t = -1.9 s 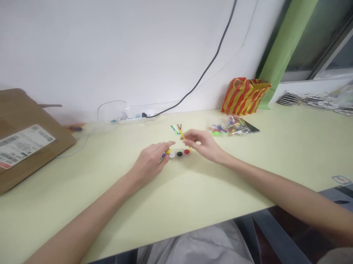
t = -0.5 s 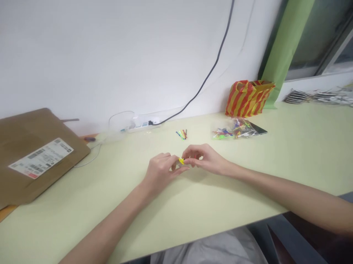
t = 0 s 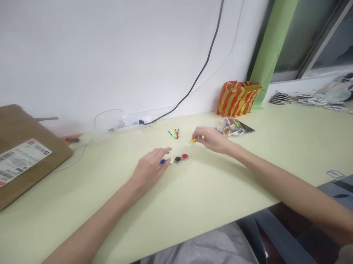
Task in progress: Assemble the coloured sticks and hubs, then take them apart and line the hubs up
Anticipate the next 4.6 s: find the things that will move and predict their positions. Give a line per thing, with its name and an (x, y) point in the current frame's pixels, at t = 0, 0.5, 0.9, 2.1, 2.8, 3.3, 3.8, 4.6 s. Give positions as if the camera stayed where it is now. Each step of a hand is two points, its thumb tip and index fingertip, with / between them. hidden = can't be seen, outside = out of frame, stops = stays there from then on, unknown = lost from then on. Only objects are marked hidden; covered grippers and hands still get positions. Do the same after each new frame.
yellow round hub: (192, 141) (195, 153) (192, 153) stops
clear plastic bag: (220, 128) (220, 128) (220, 128) hidden (208, 124) (212, 125) (220, 116) (154, 138)
left hand: (171, 159)/(172, 152) (173, 165)/(179, 158) (173, 165)/(178, 158) (172, 165)/(177, 155) (172, 165)/(177, 155) (172, 166)/(177, 155) (173, 167)/(178, 156) (157, 145)/(157, 135)
right hand: (194, 141)/(193, 144) (198, 149)/(196, 153) (197, 149)/(195, 153) unknown

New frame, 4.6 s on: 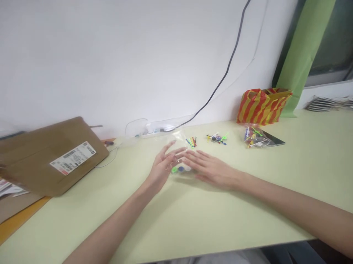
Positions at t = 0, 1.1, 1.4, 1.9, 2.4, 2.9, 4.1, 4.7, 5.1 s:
clear plastic bag: (178, 147) (154, 150) stops
blue round hub: hidden hidden hidden hidden hidden hidden hidden (205, 145) (194, 163)
blue stick: hidden hidden hidden hidden hidden hidden hidden (207, 147) (192, 163)
left hand: (178, 152)/(177, 142) (152, 149)/(150, 141) (161, 164)/(161, 151) (151, 149)/(153, 144) (158, 154)/(160, 148) (161, 157)/(163, 149) (165, 156)/(167, 144) (183, 159)/(184, 143) (192, 164)/(191, 160)
right hand: (195, 176)/(181, 159) (216, 150)/(208, 133) (217, 150)/(209, 134) (218, 147)/(212, 128) (218, 148)/(211, 130) (224, 144)/(217, 129) (220, 136)/(215, 135) (206, 143)/(205, 142) (196, 159)/(202, 159)

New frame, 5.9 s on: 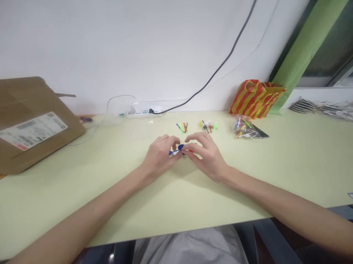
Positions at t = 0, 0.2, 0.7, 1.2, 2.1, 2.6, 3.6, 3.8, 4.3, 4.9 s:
blue round hub: (180, 147) (180, 147) (183, 147) (185, 154) (173, 151) (173, 151) (182, 133) (207, 139) (208, 148) (211, 145)
blue stick: (179, 150) (183, 149) (185, 149) (190, 150) (191, 122) (187, 125) stops
left hand: (180, 149)/(179, 147) (179, 150)/(181, 145) (182, 153)/(184, 153) (187, 158)/(184, 157) (176, 153)/(172, 152) (175, 153)/(171, 153) (174, 146)/(173, 136) (174, 147)/(176, 141) (196, 160)/(205, 147) (197, 158)/(207, 150)
right hand: (187, 149)/(184, 150) (186, 150)/(183, 152) (186, 152)/(183, 151) (186, 152)/(189, 153) (192, 124)/(192, 127) (189, 125)/(189, 126) (186, 135)/(185, 136) (211, 139)/(208, 142) (211, 149)/(210, 149) (212, 147)/(214, 145)

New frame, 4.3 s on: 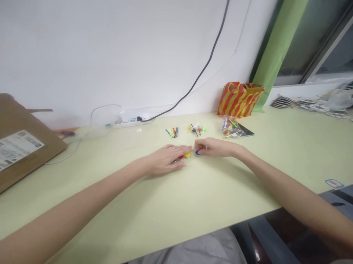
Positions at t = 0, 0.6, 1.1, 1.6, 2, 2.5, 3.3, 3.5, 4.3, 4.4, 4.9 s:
blue round hub: (197, 153) (201, 149) (201, 149) (200, 149) (201, 148) (199, 149) (193, 162) stops
green round hub: (138, 171) (138, 171) (138, 171) (138, 171) (138, 171) (138, 171) (138, 171) (138, 171) (145, 173) stops
red round hub: (181, 157) (181, 158) (181, 158) hidden hidden hidden hidden (176, 169) stops
left hand: (185, 167)/(194, 152) (186, 165)/(197, 155) (185, 165)/(198, 153) (188, 162)/(200, 154) (186, 163)/(198, 156) (181, 173)/(195, 164) (179, 170)/(194, 157) (158, 150)/(168, 136) (149, 177)/(154, 168) (151, 176)/(157, 165) (157, 177)/(160, 173)
right hand: (201, 153)/(200, 153) (202, 151)/(203, 149) (202, 150)/(203, 148) (202, 151)/(204, 149) (201, 151)/(204, 148) (200, 151)/(203, 149) (195, 163)/(196, 162) (195, 163)/(196, 162) (194, 164)/(197, 163) (193, 164)/(196, 162) (184, 163)/(179, 161)

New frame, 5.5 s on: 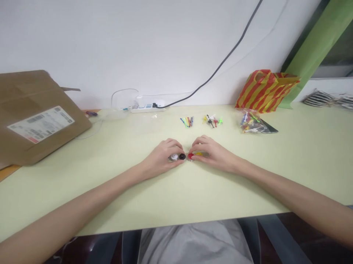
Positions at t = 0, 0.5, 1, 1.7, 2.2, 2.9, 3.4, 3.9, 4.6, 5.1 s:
black round hub: (210, 120) (210, 120) (210, 120) (210, 120) hidden hidden hidden (194, 109) (159, 135) (163, 137)
black stick: (210, 120) (210, 120) (210, 120) (210, 120) hidden hidden (210, 111) (193, 110) (160, 135) (166, 134)
left hand: (185, 161)/(187, 158) (185, 162)/(188, 155) (184, 162)/(188, 155) (174, 149)/(180, 148) (167, 138)/(174, 140) (168, 139)/(175, 140) (167, 139)/(175, 139) (163, 132)/(170, 135) (163, 139)/(166, 132) (165, 140)/(165, 139)
right hand: (192, 158)/(189, 158) (206, 153)/(202, 149) (209, 158)/(206, 156) (216, 134)/(209, 135) (208, 118)/(208, 115) (208, 118)/(207, 118) (207, 110)/(206, 113) (194, 103)/(194, 112) (158, 134)/(163, 136) (163, 134)/(166, 134)

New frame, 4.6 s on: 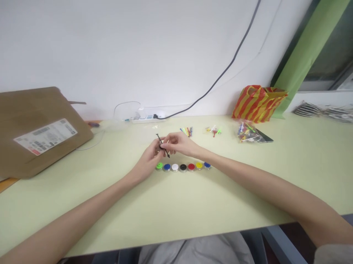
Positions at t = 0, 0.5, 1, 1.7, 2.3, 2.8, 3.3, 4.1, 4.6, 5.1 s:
black round hub: (162, 146) (165, 147) (170, 156) (169, 150) (177, 152) (214, 150) (218, 160) (216, 164) stops
black stick: (163, 146) (168, 144) (175, 137) (190, 130) stops
white stick with hub: (213, 128) (213, 128) (213, 128) (213, 128) (213, 128) (213, 128) (213, 128) (213, 127) (211, 121) (164, 145)
left hand: (165, 149)/(168, 142) (167, 150)/(167, 149) (167, 159)/(170, 159) (168, 154)/(170, 151) (171, 157)/(169, 152) (163, 151)/(169, 147) (164, 151)/(169, 147) (164, 152)/(170, 148) (164, 152)/(170, 148) (168, 151)/(165, 148)
right hand: (161, 144)/(165, 146) (165, 144)/(168, 145) (175, 140)/(179, 141) (187, 127)/(186, 129) (181, 152)/(180, 154) (221, 154)/(221, 156) (219, 164)/(215, 162) (216, 129)/(211, 128) (215, 122)/(212, 125) (167, 145)/(170, 146)

